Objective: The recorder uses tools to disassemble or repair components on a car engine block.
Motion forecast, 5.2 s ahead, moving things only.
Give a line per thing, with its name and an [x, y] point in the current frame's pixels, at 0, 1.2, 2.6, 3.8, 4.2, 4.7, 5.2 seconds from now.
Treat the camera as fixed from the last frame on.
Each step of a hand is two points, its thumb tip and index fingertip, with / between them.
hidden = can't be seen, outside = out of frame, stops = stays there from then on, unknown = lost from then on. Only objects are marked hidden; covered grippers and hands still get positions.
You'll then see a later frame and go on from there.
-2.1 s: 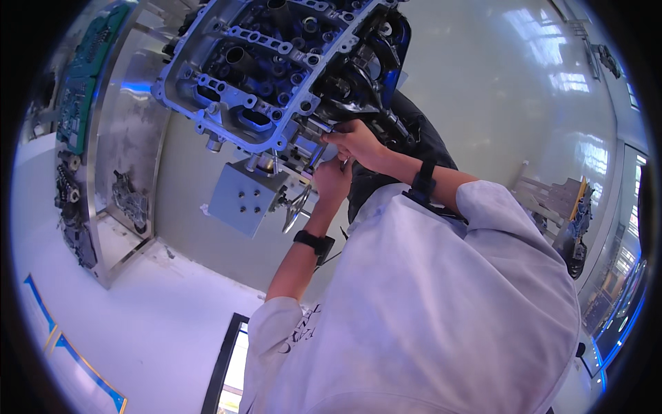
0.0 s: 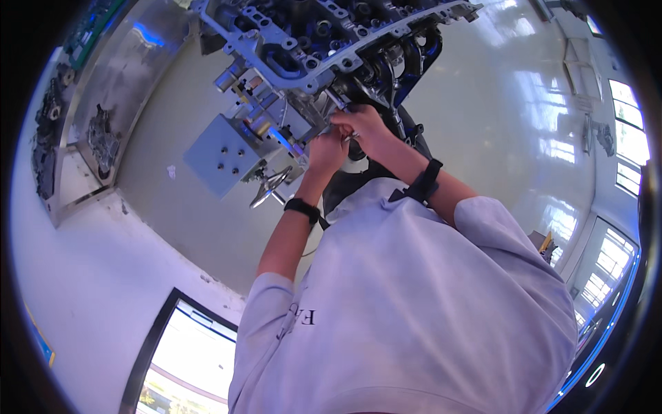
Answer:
chrome ratchet wrench with socket: [351, 136] [351, 111] [348, 111] [350, 112] [349, 136] [344, 108] [349, 137]
left hand: [352, 135]/[346, 130] [359, 139]/[351, 138] [356, 121]/[351, 114] [361, 124]/[356, 127] [342, 152]/[329, 154] [359, 130]/[353, 131] [336, 152]/[325, 151]
right hand: [334, 122]/[336, 118] [342, 116]/[345, 120] [337, 121]/[345, 121] [337, 108]/[347, 117] [345, 100]/[338, 108] [336, 107]/[349, 121] [340, 104]/[342, 109]

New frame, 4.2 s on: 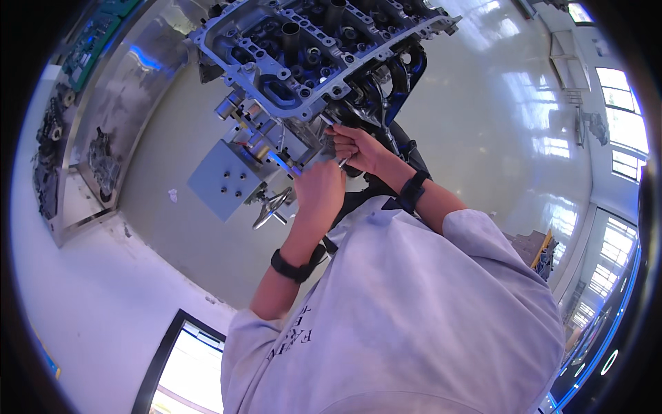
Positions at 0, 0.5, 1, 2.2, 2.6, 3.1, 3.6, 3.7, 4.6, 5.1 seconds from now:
chrome ratchet wrench with socket: [344, 159] [338, 132] [345, 160] [340, 129] [339, 163] [349, 141] [346, 156] [347, 156] [347, 146] [347, 158]
left hand: [338, 175]/[326, 177] [354, 152]/[348, 154] [333, 175]/[323, 174] [358, 139]/[353, 139] [335, 175]/[325, 178] [361, 147]/[359, 143] [332, 130]/[341, 133] [337, 129]/[345, 133] [345, 129]/[344, 134] [347, 125]/[349, 129]
right hand: [339, 124]/[332, 133] [330, 132]/[344, 145] [334, 128]/[336, 133] [331, 135]/[339, 143] [331, 132]/[329, 141] [342, 143]/[343, 143] [345, 133]/[339, 141] [347, 137]/[343, 142] [334, 155]/[340, 158] [342, 148]/[336, 167]

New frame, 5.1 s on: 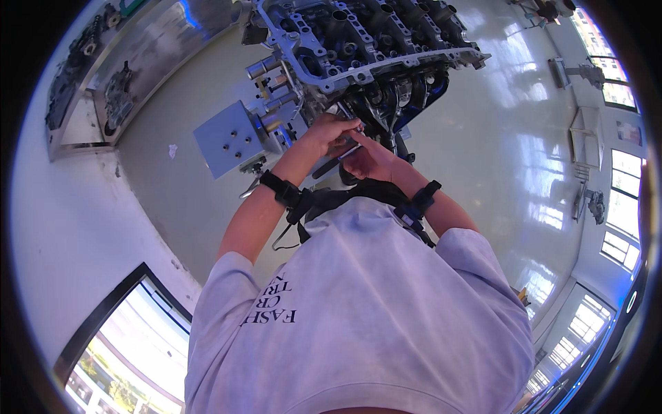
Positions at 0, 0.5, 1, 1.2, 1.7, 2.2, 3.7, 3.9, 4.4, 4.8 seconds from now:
chrome ratchet wrench with socket: [350, 151] [347, 147] [358, 153] [373, 159] [384, 158] [379, 158] [370, 161] stops
left hand: [359, 121]/[359, 126] [355, 123]/[357, 129] [344, 111]/[346, 110] [342, 108]/[343, 107] [338, 105]/[342, 106] [338, 102]/[344, 104] [335, 107]/[342, 108] [336, 103]/[344, 107] [335, 109]/[340, 110] [332, 108]/[340, 109]
right hand: [349, 140]/[338, 156] [346, 136]/[336, 145] [360, 164]/[366, 169] [374, 171]/[378, 177] [384, 171]/[381, 174] [380, 171]/[377, 173] [374, 174]/[370, 177] stops

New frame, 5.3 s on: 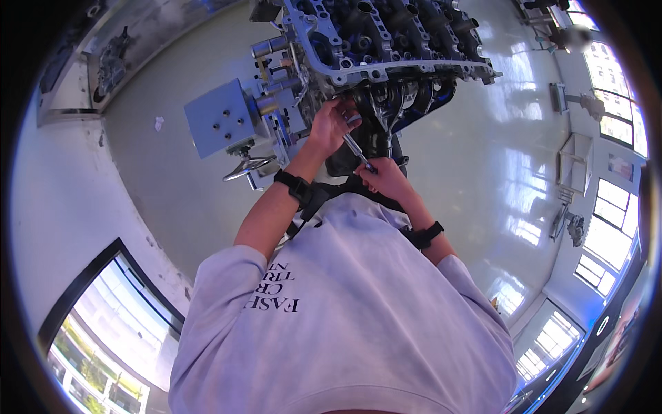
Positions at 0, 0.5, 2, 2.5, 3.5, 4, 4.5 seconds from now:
chrome ratchet wrench with socket: [364, 159] [364, 161] [363, 159] [362, 158] [360, 158] [351, 160] [337, 159]
small manifold nut: hidden hidden hidden hidden [338, 103] [255, 150] [209, 142]
left hand: [338, 99]/[345, 99] [338, 99]/[345, 100] [340, 97]/[352, 100] [339, 97]/[347, 101] [338, 98]/[349, 102] [270, 145]/[267, 139] [218, 141]/[213, 133]
right hand: [364, 173]/[361, 175] [364, 173]/[361, 175] [363, 173]/[360, 175] [363, 173]/[359, 175] [363, 173]/[359, 175] [356, 172]/[354, 174] [341, 169]/[343, 170]

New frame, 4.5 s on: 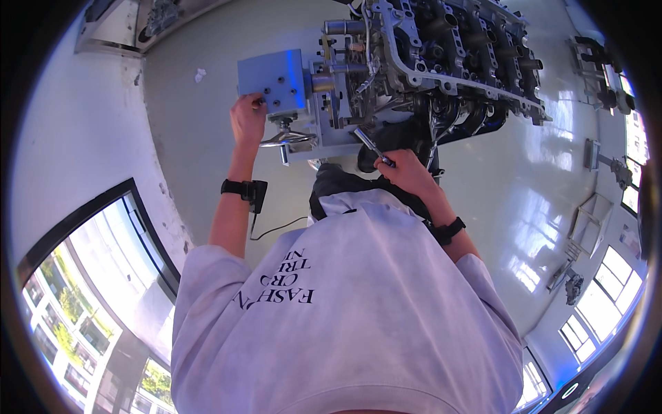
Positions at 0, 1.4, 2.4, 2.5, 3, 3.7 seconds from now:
chrome ratchet wrench with socket: [380, 154] [315, 158] [330, 176] [352, 180] [308, 218] [315, 256]
black exhaust manifold: [450, 122] [448, 127] [465, 173] [473, 195] [490, 215] [462, 249]
small manifold nut: [257, 103] [271, 104] hidden hidden hidden hidden
left hand: [265, 105]/[261, 96] [330, 164]/[317, 180] [346, 202]/[334, 203] [355, 191]/[341, 190] [317, 221]/[317, 227] [323, 260]/[323, 263]
right hand: [382, 166]/[382, 166] [408, 144]/[416, 132] [420, 218]/[428, 209] [430, 210]/[438, 205] [471, 229]/[466, 223] [464, 260]/[460, 260]

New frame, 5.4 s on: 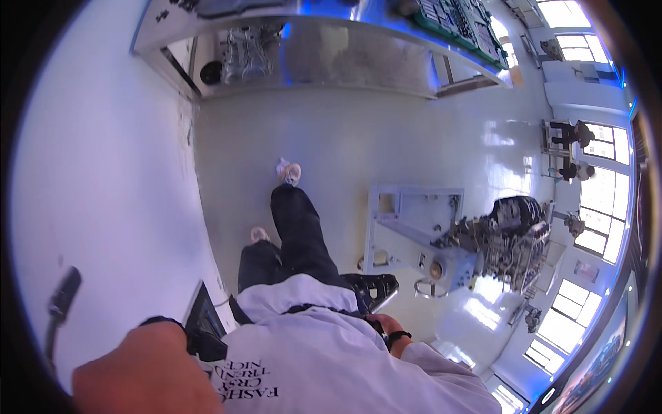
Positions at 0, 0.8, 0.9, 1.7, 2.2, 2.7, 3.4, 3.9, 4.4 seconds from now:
chrome ratchet wrench with socket: [57, 316] [252, 121] [241, 113] [245, 104] [235, 117] outside [418, 88] [529, 320] [501, 378]
black exhaust manifold: [368, 293] [328, 66] [316, 57] [310, 56] stops
left hand: outside [245, 125]/[248, 127] [240, 119]/[243, 119] [246, 109]/[246, 113] [237, 123]/[238, 128] outside [428, 93]/[421, 85] [523, 324]/[523, 320] [497, 384]/[495, 382]
right hand: [368, 315]/[365, 319] [324, 79]/[325, 84] [315, 69]/[313, 72] [301, 81]/[300, 79] [380, 223]/[377, 224] [416, 390]/[413, 388] unknown

